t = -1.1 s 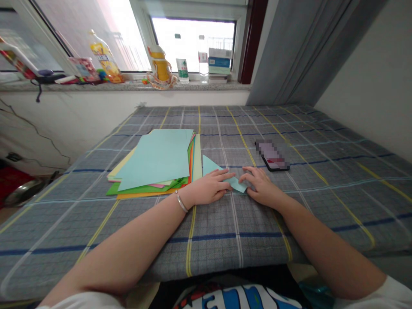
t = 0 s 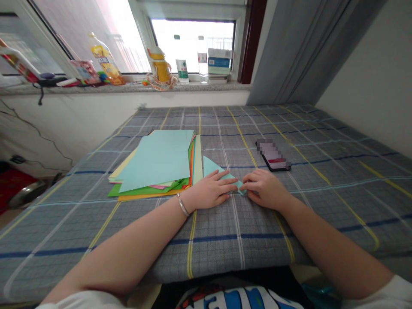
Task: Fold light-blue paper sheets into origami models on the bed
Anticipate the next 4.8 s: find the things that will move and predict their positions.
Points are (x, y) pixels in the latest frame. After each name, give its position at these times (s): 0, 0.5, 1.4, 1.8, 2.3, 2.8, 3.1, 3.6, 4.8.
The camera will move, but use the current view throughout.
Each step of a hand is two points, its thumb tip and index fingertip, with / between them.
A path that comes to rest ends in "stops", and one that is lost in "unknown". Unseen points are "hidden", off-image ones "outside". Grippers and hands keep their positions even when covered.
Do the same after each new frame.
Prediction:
light-blue folded origami paper: (219, 171) (222, 174) (227, 172) (252, 162) (248, 168) stops
left hand: (228, 197)/(239, 190) (223, 194)/(231, 191) (227, 191)/(238, 174) (225, 189)/(239, 176) (227, 192)/(238, 186) (230, 192)/(235, 192) (229, 195)/(230, 195) (229, 198)/(234, 195) (228, 197)/(234, 197)
right hand: (249, 190)/(242, 192) (255, 189)/(250, 193) (240, 180)/(247, 182) (254, 173)/(254, 175) (240, 197)/(239, 194) (240, 191)/(241, 193) (237, 190)/(239, 190) (239, 187)/(244, 188) (247, 188)/(240, 194)

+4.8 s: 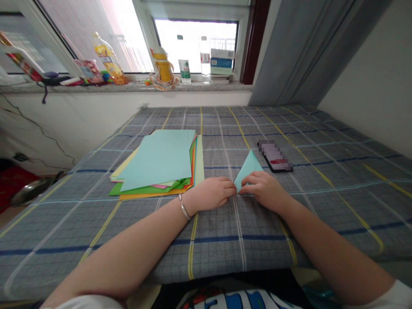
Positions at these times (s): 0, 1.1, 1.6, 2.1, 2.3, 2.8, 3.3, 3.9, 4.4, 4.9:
light-blue folded origami paper: (249, 167) (248, 175) (246, 172) (233, 167) (234, 169) (229, 164) (231, 163) (232, 167) (230, 174) (228, 176)
left hand: (229, 198)/(236, 198) (229, 188)/(233, 184) (231, 190)/(228, 186) (232, 168)/(232, 162) (234, 169)/(238, 157) (230, 165)/(228, 150) (229, 166)/(230, 152) (223, 165)/(227, 158) (214, 168)/(221, 160) (210, 174)/(218, 167)
right hand: (248, 189)/(241, 195) (258, 172)/(258, 164) (254, 169)/(252, 159) (237, 160)/(237, 155) (236, 157)/(233, 152) (230, 165)/(229, 149) (231, 167)/(233, 146) (239, 167)/(234, 156) (246, 170)/(249, 171) (251, 178)/(248, 177)

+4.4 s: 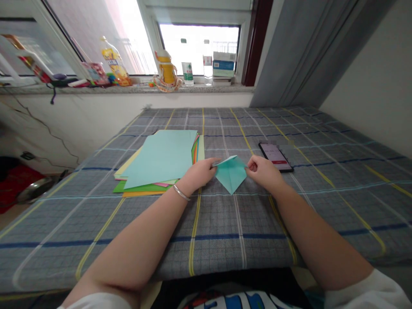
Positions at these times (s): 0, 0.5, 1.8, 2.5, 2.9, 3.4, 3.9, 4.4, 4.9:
left hand: (215, 167)/(222, 159) (212, 173)/(219, 167) (224, 188)/(233, 168) (214, 173)/(220, 164) (213, 172)/(220, 166) (235, 186)/(235, 171) (236, 186)/(235, 171) (238, 186)/(233, 174) (238, 184)/(233, 166)
right hand: (247, 170)/(250, 171) (252, 177)/(249, 177) (246, 178)/(240, 173) (246, 180)/(246, 185) (246, 181)/(245, 187) (247, 181)/(244, 185) (245, 181)/(246, 184) (246, 181)/(245, 181) (241, 172)/(234, 166)

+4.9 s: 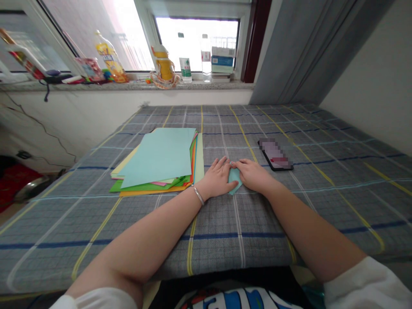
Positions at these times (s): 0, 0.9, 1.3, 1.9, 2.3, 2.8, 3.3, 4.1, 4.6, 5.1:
left hand: (237, 182)/(232, 165) (230, 179)/(227, 165) (223, 185)/(219, 170) (210, 177)/(208, 181) (225, 173)/(226, 164) (227, 169)/(229, 161) (229, 173)/(228, 162) (211, 178)/(206, 181) (223, 188)/(227, 179) (222, 186)/(224, 185)
right hand: (240, 171)/(233, 165) (250, 180)/(242, 170) (253, 180)/(244, 171) (256, 179)/(250, 180) (239, 171)/(238, 165) (236, 170)/(234, 163) (240, 175)/(236, 166) (252, 177)/(255, 181) (236, 192)/(229, 186) (236, 191)/(230, 188)

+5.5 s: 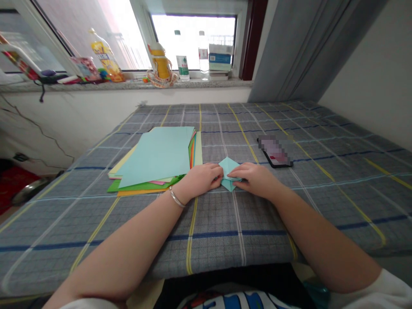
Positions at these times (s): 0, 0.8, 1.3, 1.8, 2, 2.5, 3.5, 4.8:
light-blue folded origami paper: (229, 173) (231, 184) stops
left hand: (221, 178)/(220, 179) (230, 187)/(227, 176) (229, 182)/(228, 170) (220, 182)/(228, 175) (223, 187)/(225, 182) (225, 196)/(225, 191) (221, 172)/(218, 176) (221, 173)/(218, 178)
right hand: (234, 184)/(228, 180) (237, 179)/(235, 179) (235, 178)/(234, 177) (239, 184)/(230, 175) (242, 188)/(234, 183) (242, 190)/(244, 192) (250, 183)/(253, 187) (232, 173)/(236, 174)

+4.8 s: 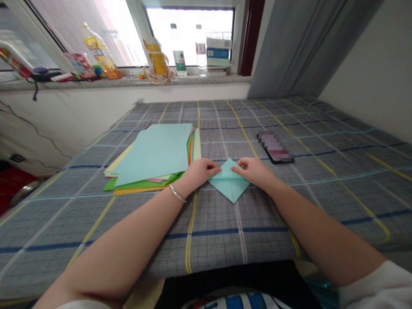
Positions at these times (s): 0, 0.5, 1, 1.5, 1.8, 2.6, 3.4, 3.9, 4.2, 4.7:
light-blue folded origami paper: (230, 179) (230, 180) (230, 180) (231, 181) (232, 182) (229, 181) (230, 181) (236, 181) stops
left hand: (220, 170)/(217, 175) (220, 169)/(215, 174) (217, 169)/(216, 173) (223, 173)/(225, 168) (225, 175)/(225, 166) (210, 177)/(209, 178) (207, 162)/(216, 160) (230, 181)/(231, 166) (229, 180)/(233, 166) (232, 181)/(234, 165)
right hand: (231, 169)/(235, 171) (229, 176)/(233, 179) (231, 166)/(234, 171) (233, 167)/(232, 165) (233, 166)/(231, 164) (233, 166)/(231, 164) (233, 166)/(231, 164) (239, 167)/(239, 169) (240, 169)/(245, 173) (244, 174)/(255, 178)

